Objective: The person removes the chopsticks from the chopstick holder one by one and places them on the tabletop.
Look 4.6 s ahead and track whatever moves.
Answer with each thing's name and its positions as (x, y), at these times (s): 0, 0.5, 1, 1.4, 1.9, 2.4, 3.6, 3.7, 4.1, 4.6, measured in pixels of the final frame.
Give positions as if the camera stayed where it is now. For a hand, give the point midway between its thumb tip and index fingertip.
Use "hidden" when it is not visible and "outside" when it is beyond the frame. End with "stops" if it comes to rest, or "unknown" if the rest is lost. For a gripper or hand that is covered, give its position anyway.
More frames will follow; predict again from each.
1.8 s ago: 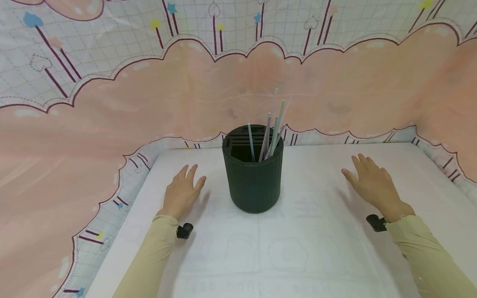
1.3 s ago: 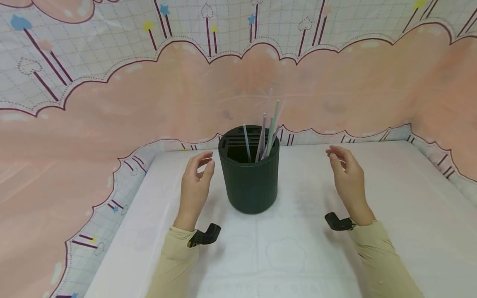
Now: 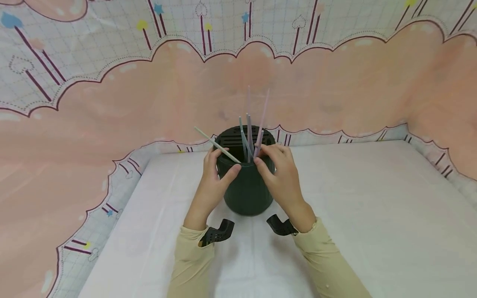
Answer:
purple chopstick: (259, 144) (264, 143) (282, 136) (320, 132) (347, 131) (320, 166) (314, 194) stops
right hand: (251, 153) (255, 151) (272, 138) (320, 127) (347, 124) (316, 152) (309, 177) (310, 173) (308, 146) (279, 133)

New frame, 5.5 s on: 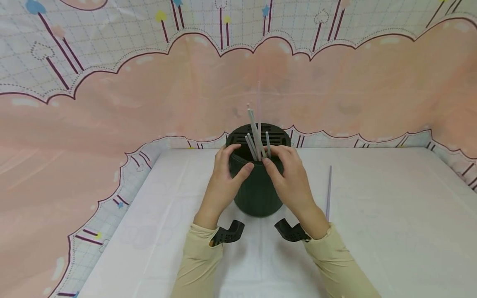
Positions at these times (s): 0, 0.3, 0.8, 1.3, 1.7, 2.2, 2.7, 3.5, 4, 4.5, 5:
blue chopstick: (268, 146) (274, 134) hidden (348, 123) (376, 124) (349, 143) (333, 172) (322, 195) stops
right hand: (260, 153) (268, 149) (293, 135) (358, 121) (382, 118) (341, 131) (329, 152) (316, 177) (317, 169) (319, 136) (281, 143)

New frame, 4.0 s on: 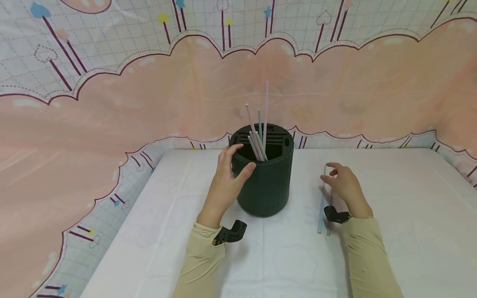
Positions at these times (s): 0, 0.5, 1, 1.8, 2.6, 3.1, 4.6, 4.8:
green chopstick: hidden hidden hidden hidden (296, 137) (310, 139) (352, 144) (349, 145)
right hand: (319, 170) (321, 138) (283, 146) (258, 160) (282, 143) (299, 138) (355, 127) (342, 132)

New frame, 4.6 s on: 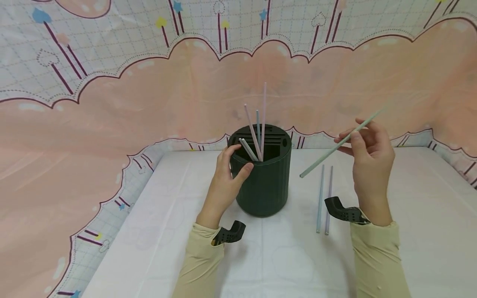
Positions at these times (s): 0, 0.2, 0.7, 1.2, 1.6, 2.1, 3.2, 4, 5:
green chopstick: (342, 142) (340, 143) (330, 165) (328, 182) (326, 196) (326, 199) stops
pink chopstick: (253, 132) (253, 132) (253, 132) (253, 132) (253, 132) (253, 132) (253, 132) (253, 132) (280, 138)
right hand: (349, 126) (337, 131) (325, 147) (324, 161) (323, 174) (322, 181) (301, 142) (257, 153) (266, 154)

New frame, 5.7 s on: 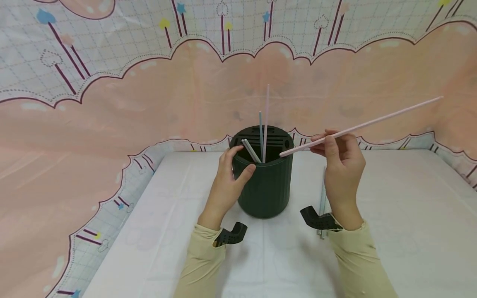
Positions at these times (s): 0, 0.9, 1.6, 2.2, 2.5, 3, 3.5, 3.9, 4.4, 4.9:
pink chopstick: (361, 126) (348, 140) (349, 173) (344, 192) stops
right hand: (319, 134) (333, 142) (341, 172) (340, 186) (340, 185) (329, 157) (314, 143) (287, 147) (267, 153) (255, 155)

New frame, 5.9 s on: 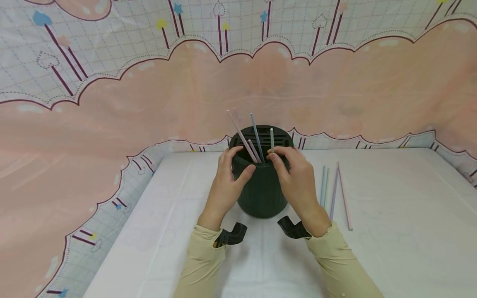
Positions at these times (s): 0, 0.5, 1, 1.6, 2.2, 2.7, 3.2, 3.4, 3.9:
green chopstick: (272, 144) (299, 138) (309, 140) (346, 134) (382, 129) (331, 163) (321, 184) (320, 194) (317, 200)
right hand: (265, 153) (284, 143) (300, 139) (342, 131) (377, 124) (331, 145) (319, 167) (317, 173) (312, 182)

